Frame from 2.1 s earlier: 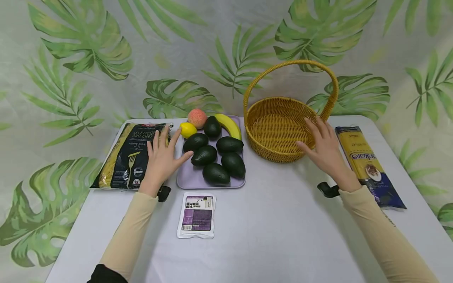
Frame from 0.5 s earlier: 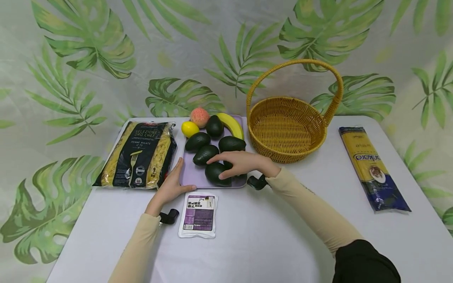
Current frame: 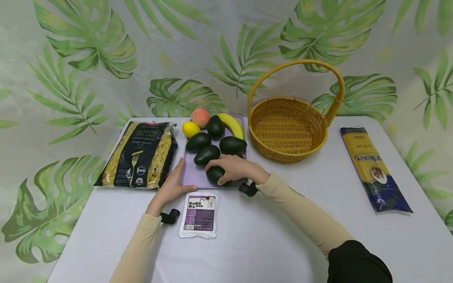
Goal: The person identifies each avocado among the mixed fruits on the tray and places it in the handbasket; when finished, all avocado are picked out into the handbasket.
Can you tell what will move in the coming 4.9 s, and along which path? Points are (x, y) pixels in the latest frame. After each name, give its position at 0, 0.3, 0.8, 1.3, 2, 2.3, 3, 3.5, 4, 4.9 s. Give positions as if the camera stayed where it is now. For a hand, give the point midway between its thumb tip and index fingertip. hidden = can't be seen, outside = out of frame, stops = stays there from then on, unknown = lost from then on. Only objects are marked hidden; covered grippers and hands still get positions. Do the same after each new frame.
dark green avocado: (218, 175) (224, 170) (255, 141) (278, 114) (272, 113) (269, 119) stops
right hand: (216, 176) (221, 170) (260, 137) (282, 110) (271, 111) (270, 117) (281, 114) (273, 126) (249, 154) (233, 166)

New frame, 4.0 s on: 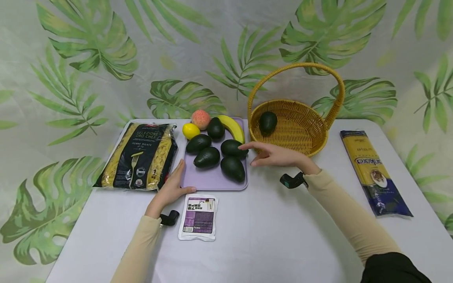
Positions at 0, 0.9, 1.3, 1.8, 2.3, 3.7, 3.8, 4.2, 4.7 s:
dark green avocado: (233, 168) (233, 168) (234, 168) (253, 140) (274, 125) (288, 120) (288, 119) (284, 121) (284, 120)
right hand: (249, 156) (232, 168) (232, 169) (255, 137) (280, 120) (287, 115) (287, 116) (286, 117) (282, 120)

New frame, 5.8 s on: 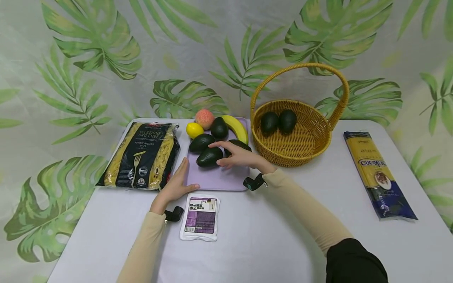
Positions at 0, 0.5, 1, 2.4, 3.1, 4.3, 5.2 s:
dark green avocado: (210, 157) (209, 158) (213, 159) (294, 128) (306, 126) stops
right hand: (217, 154) (209, 156) (213, 157) (295, 124) (303, 122) (300, 120) (256, 136)

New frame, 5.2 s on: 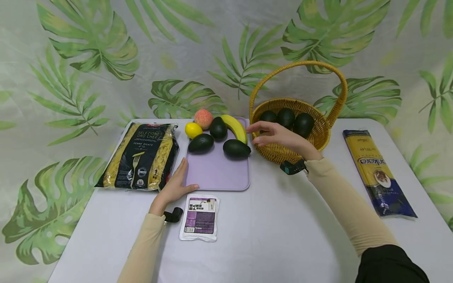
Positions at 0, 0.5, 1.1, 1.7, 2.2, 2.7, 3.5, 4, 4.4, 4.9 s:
dark green avocado: (236, 149) (236, 149) (237, 150) (235, 149) (255, 135) (276, 127) (270, 139) stops
right hand: (254, 135) (234, 147) (232, 153) (233, 147) (257, 130) (279, 121) (271, 134) (276, 128) (263, 132) (231, 143)

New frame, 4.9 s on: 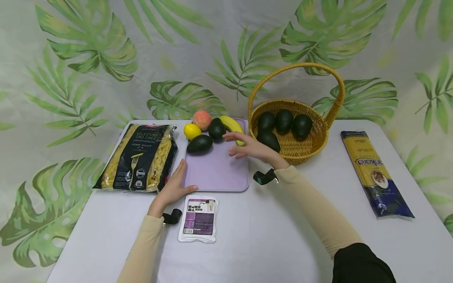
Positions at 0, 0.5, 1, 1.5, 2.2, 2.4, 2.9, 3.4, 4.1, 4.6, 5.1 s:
dark green avocado: (200, 145) (200, 145) (200, 145) (208, 148) (258, 137) (276, 135) (306, 134) (294, 141) (289, 144) stops
right hand: (229, 144) (213, 140) (203, 141) (208, 143) (260, 130) (279, 128) (309, 127) (294, 136) (291, 136) (280, 130) (243, 134)

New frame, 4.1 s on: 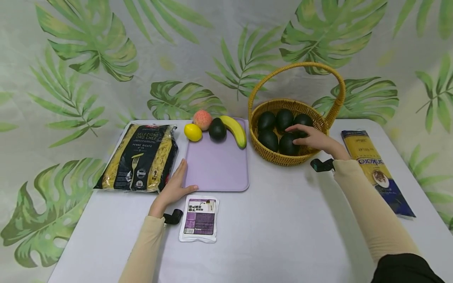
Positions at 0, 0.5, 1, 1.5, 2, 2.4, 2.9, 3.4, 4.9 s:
dark green avocado: (217, 130) (217, 130) (217, 130) (217, 130) (218, 131) (217, 132) (224, 131) (271, 136) (306, 142)
right hand: (292, 136) (280, 130) (244, 134) (223, 123) (215, 127) (215, 129) (223, 129) (270, 134) (305, 140)

